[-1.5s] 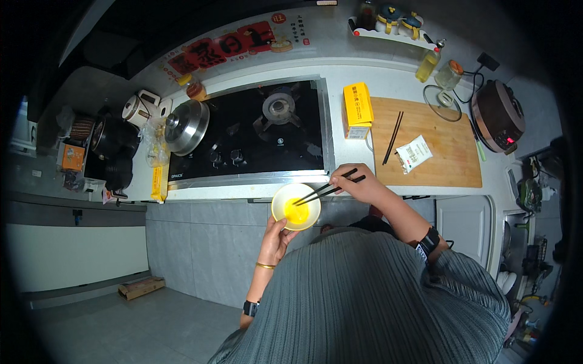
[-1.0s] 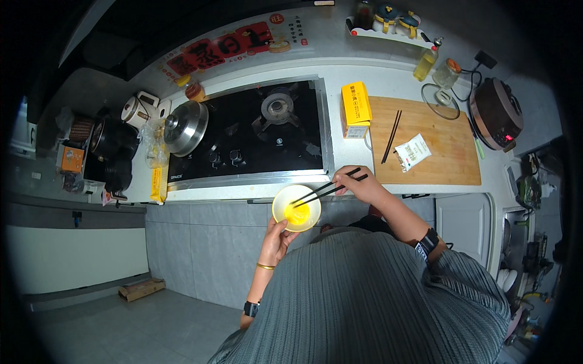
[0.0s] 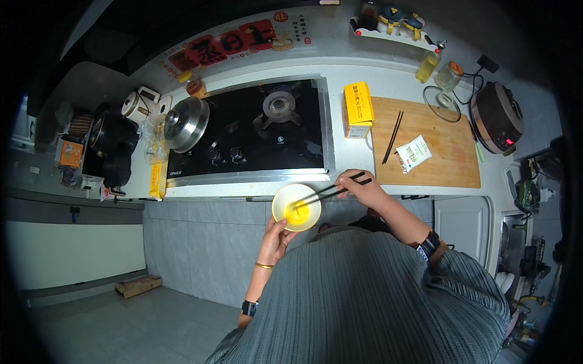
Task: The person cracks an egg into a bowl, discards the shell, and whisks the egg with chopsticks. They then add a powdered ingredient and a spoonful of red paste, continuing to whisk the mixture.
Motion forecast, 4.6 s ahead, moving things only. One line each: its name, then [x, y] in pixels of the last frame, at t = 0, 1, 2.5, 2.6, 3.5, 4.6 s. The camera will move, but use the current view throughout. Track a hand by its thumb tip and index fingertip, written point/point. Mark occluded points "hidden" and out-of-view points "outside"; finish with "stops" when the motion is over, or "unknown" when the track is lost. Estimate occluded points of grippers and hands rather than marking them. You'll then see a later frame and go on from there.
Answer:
small white bowl: [296, 207] [298, 206] [301, 208] [301, 209] [312, 189] [337, 166]
pair of black chopsticks: [331, 190] [337, 195] [339, 207] [340, 203] [366, 183] [439, 126]
left hand: [284, 219]/[285, 210] [287, 219]/[286, 209] [291, 222]/[289, 211] [290, 222]/[288, 211] [304, 203]/[302, 192] [331, 177]/[326, 177]
right hand: [340, 183]/[336, 190] [343, 184]/[339, 189] [348, 195]/[345, 200] [348, 196]/[346, 200] [383, 172]/[375, 179] [445, 143]/[442, 137]

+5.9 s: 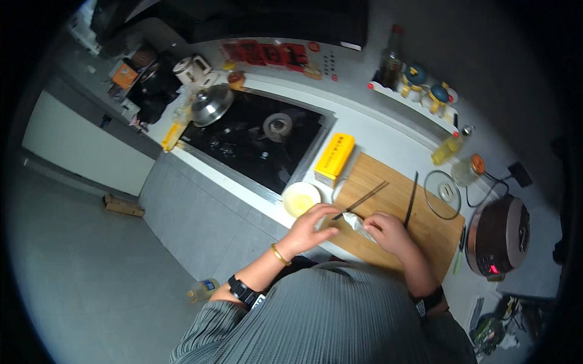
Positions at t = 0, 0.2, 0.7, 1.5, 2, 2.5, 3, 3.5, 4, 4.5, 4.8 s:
white ingredient packet: [358, 225] [346, 237] [347, 274] [361, 343] [340, 326] [336, 238] [340, 240] [330, 232] [329, 224] [326, 220] [325, 214]
left hand: [337, 232]/[338, 212] [351, 247]/[355, 229] [339, 288]/[347, 284] outside [350, 322]/[329, 319] [325, 229]/[321, 230] [331, 232]/[329, 228] [325, 216]/[324, 214] [314, 197]/[318, 197] [263, 212]/[267, 210] [269, 216]/[274, 215]
right hand: [368, 227]/[368, 225] [362, 235]/[360, 230] [369, 297]/[372, 287] outside [382, 325]/[377, 317] [349, 248]/[339, 227] [342, 256]/[330, 239] [327, 243]/[317, 228] [332, 233]/[318, 214] [319, 217]/[320, 207] [316, 208]/[323, 200]

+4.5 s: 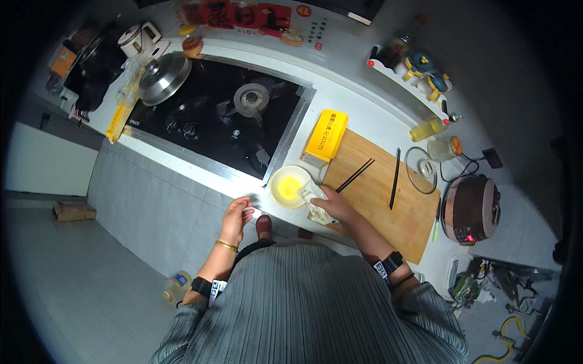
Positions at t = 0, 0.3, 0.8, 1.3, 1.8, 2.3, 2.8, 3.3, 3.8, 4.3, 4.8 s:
white ingredient packet: [316, 203] [312, 197] [312, 197] [314, 197] [307, 192] [306, 193] [307, 191] [312, 193] [320, 199] [322, 204] [331, 212]
left hand: [244, 202]/[248, 199] [251, 206]/[256, 203] [254, 205]/[259, 202] [255, 207]/[261, 203] [256, 208]/[261, 204] [256, 206]/[261, 203] [253, 206]/[259, 203] [255, 204]/[261, 201] [264, 204]/[271, 201] [297, 207]/[300, 202] [319, 214]/[319, 212]
right hand: [311, 202]/[308, 190] [306, 192]/[309, 182] [308, 190]/[310, 182] [310, 192]/[312, 182] [305, 187]/[306, 177] [305, 189]/[305, 178] [306, 188]/[305, 177] [310, 187]/[310, 178] [318, 189]/[313, 185] [328, 198]/[314, 193] [340, 214]/[337, 211]

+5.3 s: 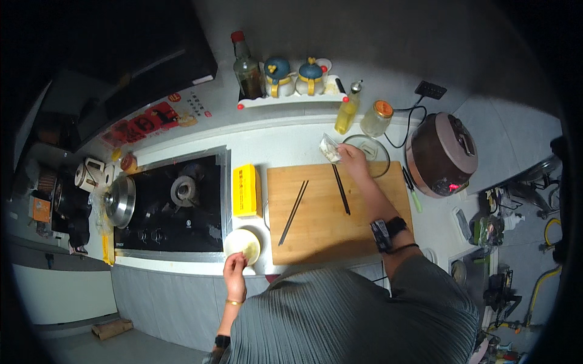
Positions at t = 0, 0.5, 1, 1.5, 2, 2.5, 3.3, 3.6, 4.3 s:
pair of black chopsticks: [341, 188] [341, 188] [339, 183] [325, 190] [276, 237] [265, 234] [264, 240] [262, 240] [264, 235]
white ingredient packet: [330, 148] [336, 132] stops
left hand: [240, 258]/[242, 254] [224, 290]/[224, 286] [229, 271]/[230, 267] [232, 283]/[232, 278] [235, 275]/[231, 269] [232, 268]/[230, 261] [226, 278]/[222, 275] [234, 267]/[233, 263] [242, 260]/[234, 250]
right hand: [339, 148]/[337, 146] [345, 133]/[346, 131] [345, 194]/[340, 193] [321, 200]/[321, 200] [283, 236]/[281, 235] [266, 232]/[264, 232] [265, 234]/[263, 234] stops

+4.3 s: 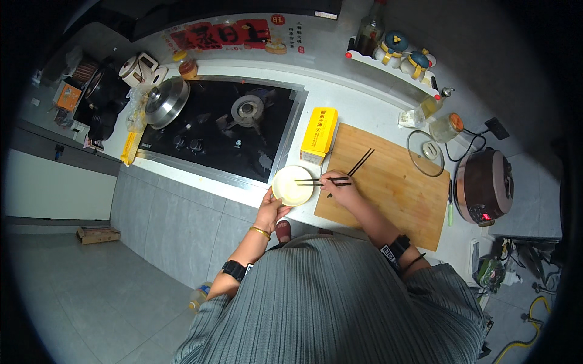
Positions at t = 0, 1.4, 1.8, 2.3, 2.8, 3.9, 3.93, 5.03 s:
pair of black chopsticks: [322, 181] [310, 190] [308, 191] [309, 189] [306, 185] [330, 190] [331, 191] [308, 218]
left hand: [281, 199]/[275, 187] [281, 199]/[276, 187] [282, 198]/[278, 185] [282, 198]/[278, 185] [283, 198]/[278, 185] [211, 196]/[222, 196] [208, 193]/[220, 193] [196, 68]/[195, 64]
right hand: [321, 183]/[319, 185] [304, 191]/[305, 189] [300, 193]/[300, 191] [298, 193]/[297, 191] [298, 192]/[296, 190] [332, 185]/[330, 187] [334, 185]/[332, 187] [287, 204]/[287, 206]

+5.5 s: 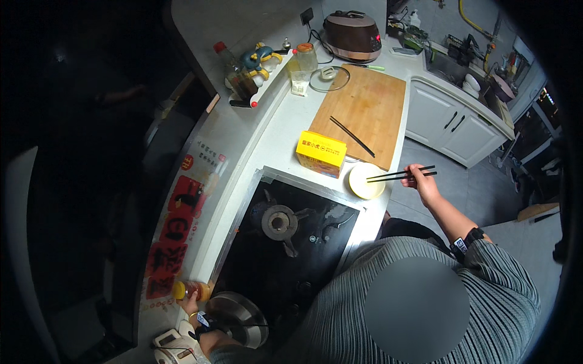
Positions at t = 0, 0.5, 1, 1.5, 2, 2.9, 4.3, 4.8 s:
pair of black chopsticks: [401, 175] [405, 172] [340, 178] [330, 178] [378, 142] [396, 118] [393, 121] [392, 124]
glass jar of amber paste: [195, 291] [192, 281] [290, 245] [348, 209] [389, 177] [407, 183] [378, 184] [381, 179]
yellow jar lid: [179, 290] [181, 277] [277, 234] [349, 182] [390, 152] [409, 157] [377, 144] [382, 136]
left hand: [196, 291]/[177, 290] [198, 279]/[174, 282] [294, 236]/[254, 227] [352, 214]/[317, 196] [389, 183]/[358, 172] [405, 196]/[379, 171] [382, 204]/[353, 189] [378, 209]/[355, 189]
right hand: [412, 165]/[406, 170] [410, 163]/[408, 169] [296, 224]/[283, 193] [343, 199]/[328, 180] [387, 175]/[360, 163] [412, 164]/[396, 170] [384, 145]/[366, 139] [382, 130]/[380, 127]

